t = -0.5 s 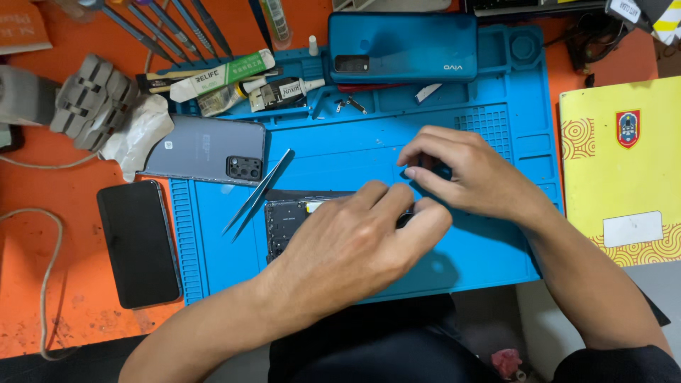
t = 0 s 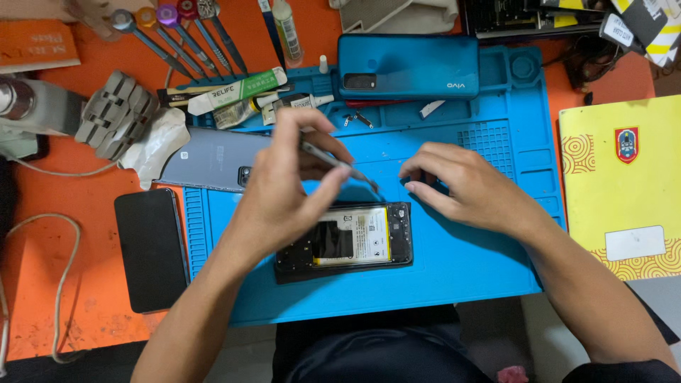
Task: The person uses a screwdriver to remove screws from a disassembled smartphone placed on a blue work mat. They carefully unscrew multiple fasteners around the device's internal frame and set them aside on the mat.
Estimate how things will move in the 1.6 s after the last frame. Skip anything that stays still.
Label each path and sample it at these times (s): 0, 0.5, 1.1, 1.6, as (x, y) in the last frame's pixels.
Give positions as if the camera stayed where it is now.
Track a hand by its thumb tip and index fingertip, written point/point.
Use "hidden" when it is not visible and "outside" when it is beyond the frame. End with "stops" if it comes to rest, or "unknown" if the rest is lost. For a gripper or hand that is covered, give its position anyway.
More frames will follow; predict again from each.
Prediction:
silver precision screwdriver: (338, 165) (297, 132) (346, 162) (362, 165)
small dark metal bracket: (375, 188) (342, 146) (398, 184) (422, 168)
left hand: (349, 170)/(332, 132) (312, 135)/(280, 112) (358, 165)/(331, 131) (339, 166)/(344, 159)
right hand: (407, 189)/(402, 180) (430, 159)/(427, 151) (403, 186)/(398, 185) (425, 165)/(419, 167)

